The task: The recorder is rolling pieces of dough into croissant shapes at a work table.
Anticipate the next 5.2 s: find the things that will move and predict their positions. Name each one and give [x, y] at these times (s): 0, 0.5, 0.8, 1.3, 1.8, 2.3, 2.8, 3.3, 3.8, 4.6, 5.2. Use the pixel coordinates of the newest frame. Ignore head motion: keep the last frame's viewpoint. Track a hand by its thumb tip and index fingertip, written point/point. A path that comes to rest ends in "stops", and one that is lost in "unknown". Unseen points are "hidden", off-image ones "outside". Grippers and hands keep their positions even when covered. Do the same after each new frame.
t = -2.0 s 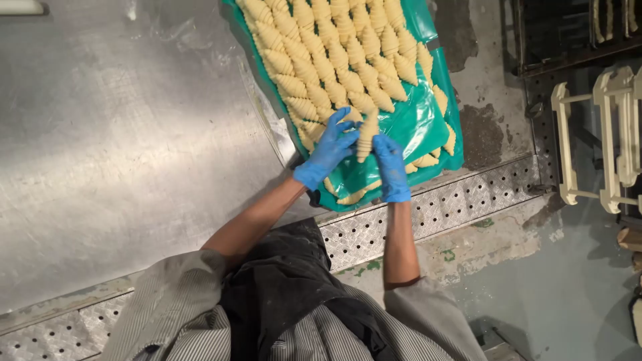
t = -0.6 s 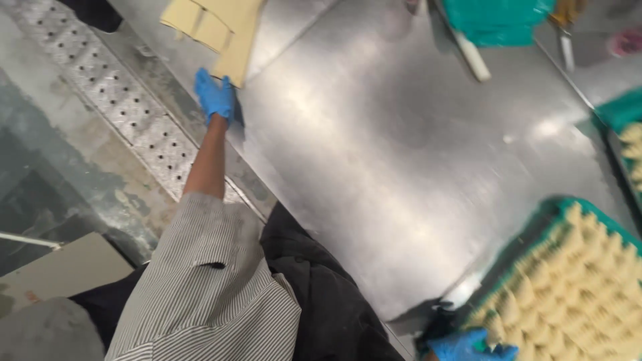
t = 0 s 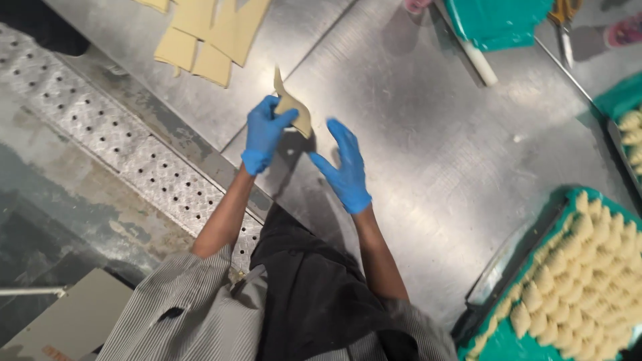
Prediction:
croissant dough piece: [292, 108] [391, 170] [399, 180] [389, 175] [380, 181] [376, 189] [380, 189] [395, 182] [402, 168] [387, 169] [387, 169]
croissant dough triangle: [292, 108] [390, 169] [401, 180] [554, 205] [486, 166] stops
left hand: [294, 112]/[290, 105] [381, 174]/[381, 158] [384, 179]/[387, 171] [356, 163]/[366, 161] [367, 176]/[369, 169] [348, 202]/[349, 199] [362, 246]/[373, 214] [366, 248]/[375, 215] [371, 248]/[378, 215] [357, 223]/[353, 180] [336, 247]/[344, 208]
right hand: [313, 155]/[330, 123] [385, 179]/[388, 164] [392, 185]/[400, 171] [592, 213]/[590, 214] [383, 205]/[375, 209] [394, 166]/[384, 158] [390, 166]/[379, 163] [432, 128]/[420, 127] [452, 86]/[441, 87] [391, 191]/[414, 172] [342, 241]/[362, 220]

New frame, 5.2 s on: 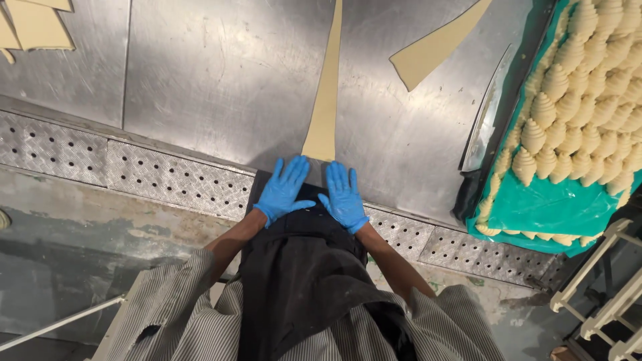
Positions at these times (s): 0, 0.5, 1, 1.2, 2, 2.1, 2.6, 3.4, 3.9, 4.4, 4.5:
left hand: [314, 205]/[306, 163] [315, 200]/[316, 156] [314, 203]/[317, 154] [315, 201]/[318, 151] [318, 199]/[318, 148] [318, 196]/[318, 144] [312, 151]/[320, 141] [316, 146]/[318, 133] [316, 140]/[319, 125] [317, 134]/[320, 115] [317, 137]/[321, 120]
right hand: [319, 195]/[330, 167] [308, 186]/[322, 155] [307, 185]/[322, 153] [308, 181]/[321, 149] [314, 176]/[322, 145] [314, 174]/[321, 143] [322, 149]/[322, 142] [322, 145]/[319, 135] [321, 142]/[321, 130] [321, 139]/[322, 123] [322, 138]/[321, 122]

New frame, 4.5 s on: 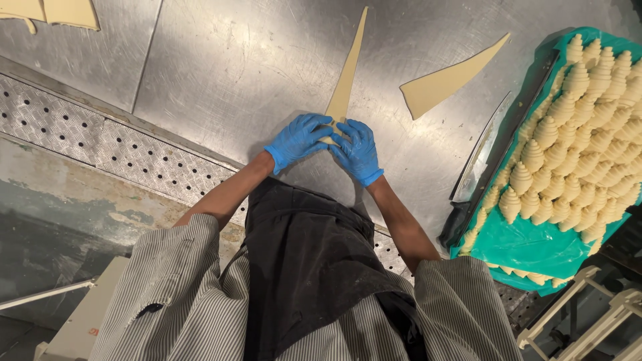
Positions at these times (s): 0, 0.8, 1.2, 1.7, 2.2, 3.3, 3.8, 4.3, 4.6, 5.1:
croissant dough piece: [336, 120] [345, 114] [360, 157] [359, 179] [363, 181] [367, 181] [367, 182] [369, 183] [369, 182] [371, 189]
left hand: [325, 147]/[331, 132] [342, 129]/[350, 111] [347, 155]/[365, 139] [346, 190]/[362, 162] [347, 184]/[361, 159] [359, 191]/[374, 164] [355, 186]/[371, 160] [359, 189]/[374, 158] [360, 187]/[374, 158] [362, 197]/[385, 169]
right hand: [329, 149]/[332, 133] [331, 139]/[378, 91] [356, 167]/[369, 111] [353, 198]/[369, 134] [372, 197]/[390, 136] [370, 198]/[391, 140] [377, 201]/[404, 144] [372, 203]/[400, 143] [374, 202]/[404, 142] [379, 203]/[409, 146]

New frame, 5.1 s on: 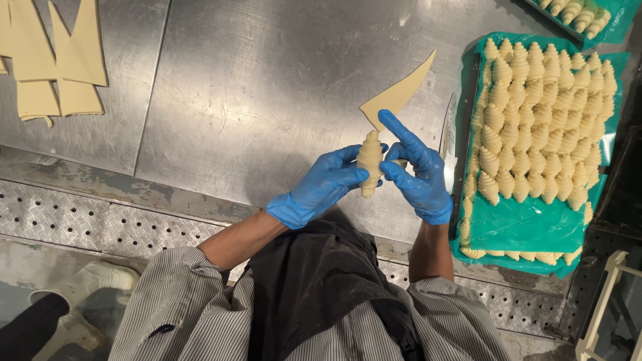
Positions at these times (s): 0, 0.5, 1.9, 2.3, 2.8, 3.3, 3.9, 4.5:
croissant dough piece: [369, 162] [369, 163] [375, 161] [373, 161] [387, 162] [442, 189] [548, 222] [602, 178]
left hand: [364, 171]/[377, 150] [364, 170]/[371, 145] [370, 175]/[381, 147] [373, 176]/[380, 146] [376, 176]/[386, 152] [416, 194]/[424, 178] [517, 212]/[522, 179] [515, 207]/[518, 189]
right hand: [379, 167]/[388, 116] [382, 169]/[392, 117] [388, 170]/[399, 118] [387, 169]/[402, 119] [397, 172]/[416, 124] [442, 197]/[470, 159] [532, 230]/[524, 204] [577, 189]/[589, 183]

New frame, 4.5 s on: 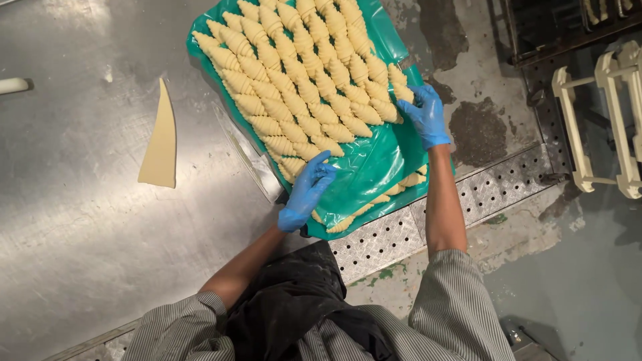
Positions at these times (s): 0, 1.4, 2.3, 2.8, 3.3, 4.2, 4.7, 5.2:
croissant dough piece: [400, 85] [395, 97] [395, 97] [395, 97] [395, 97] [395, 97] hidden hidden
croissant dough triangle: [160, 143] [183, 148] [204, 222] [201, 224] [193, 211] [193, 187] [192, 197] [194, 201]
left hand: [333, 177]/[330, 154] [180, 175]/[170, 174] [218, 273]/[207, 269] [242, 267]/[219, 242] [240, 267]/[215, 241] [240, 264]/[216, 238] [229, 263]/[207, 237] [216, 261]/[180, 236]
right hand: [398, 103]/[406, 88] [391, 119]/[398, 110] [189, 211]/[186, 208] [185, 205]/[182, 208] [153, 158]/[154, 165] [124, 89]/[126, 97] [144, 91]/[144, 95] [214, 258]/[213, 226]

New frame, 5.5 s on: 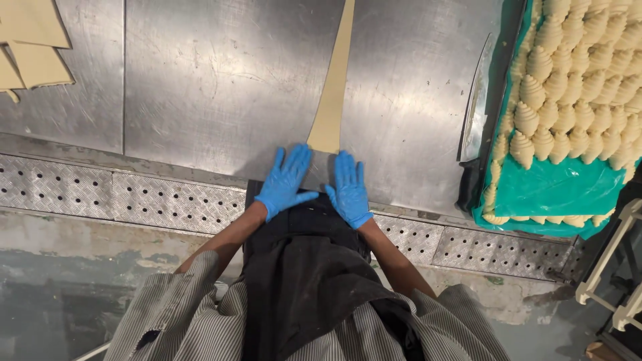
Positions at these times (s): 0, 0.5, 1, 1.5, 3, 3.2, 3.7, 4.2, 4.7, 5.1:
left hand: [317, 191]/[305, 148] [321, 198]/[320, 153] [328, 200]/[325, 147] [331, 196]/[328, 144] [331, 178]/[326, 134] [323, 146]/[327, 132] [321, 146]/[329, 133] [320, 148]/[326, 132] [319, 145]/[323, 128] [320, 141]/[323, 130]
right hand: [324, 183]/[340, 154] [313, 185]/[326, 154] [318, 177]/[332, 146] [320, 171]/[332, 141] [330, 150]/[330, 137] [331, 148]/[329, 138] [325, 149]/[327, 137] [326, 150]/[327, 135] [326, 146]/[326, 134] [326, 144]/[328, 131]

